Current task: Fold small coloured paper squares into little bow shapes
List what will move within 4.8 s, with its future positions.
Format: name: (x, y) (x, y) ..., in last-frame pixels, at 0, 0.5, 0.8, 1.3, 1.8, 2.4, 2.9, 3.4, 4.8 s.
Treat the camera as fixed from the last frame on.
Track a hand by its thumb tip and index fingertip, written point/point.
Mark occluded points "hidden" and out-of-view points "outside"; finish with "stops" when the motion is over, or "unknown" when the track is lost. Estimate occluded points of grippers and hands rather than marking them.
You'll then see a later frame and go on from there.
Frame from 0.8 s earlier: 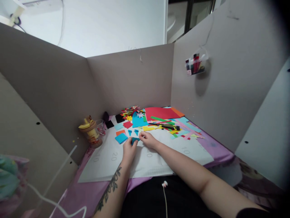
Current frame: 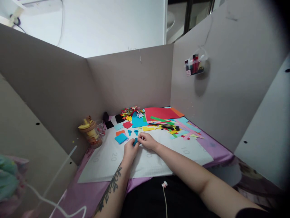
left hand: (139, 142)/(137, 146) (137, 140)/(136, 142) stops

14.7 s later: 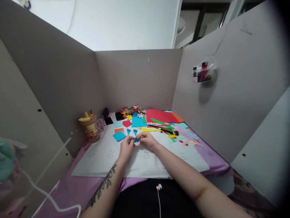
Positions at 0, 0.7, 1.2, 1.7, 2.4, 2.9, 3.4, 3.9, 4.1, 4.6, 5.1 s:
small blue folded paper: (136, 140) (136, 141) (137, 140) (137, 141) (142, 153) (136, 141) (138, 141) (140, 139) (139, 139) (135, 139) (135, 139)
left hand: (134, 139)/(135, 139) (135, 140)/(137, 140) (135, 139)/(137, 139) (135, 139)/(137, 139) (141, 150)/(142, 148) (135, 139)/(135, 139) (137, 138)/(138, 141) (139, 141)/(140, 139) (137, 140)/(138, 139) (133, 140)/(134, 138) (135, 140)/(133, 138)

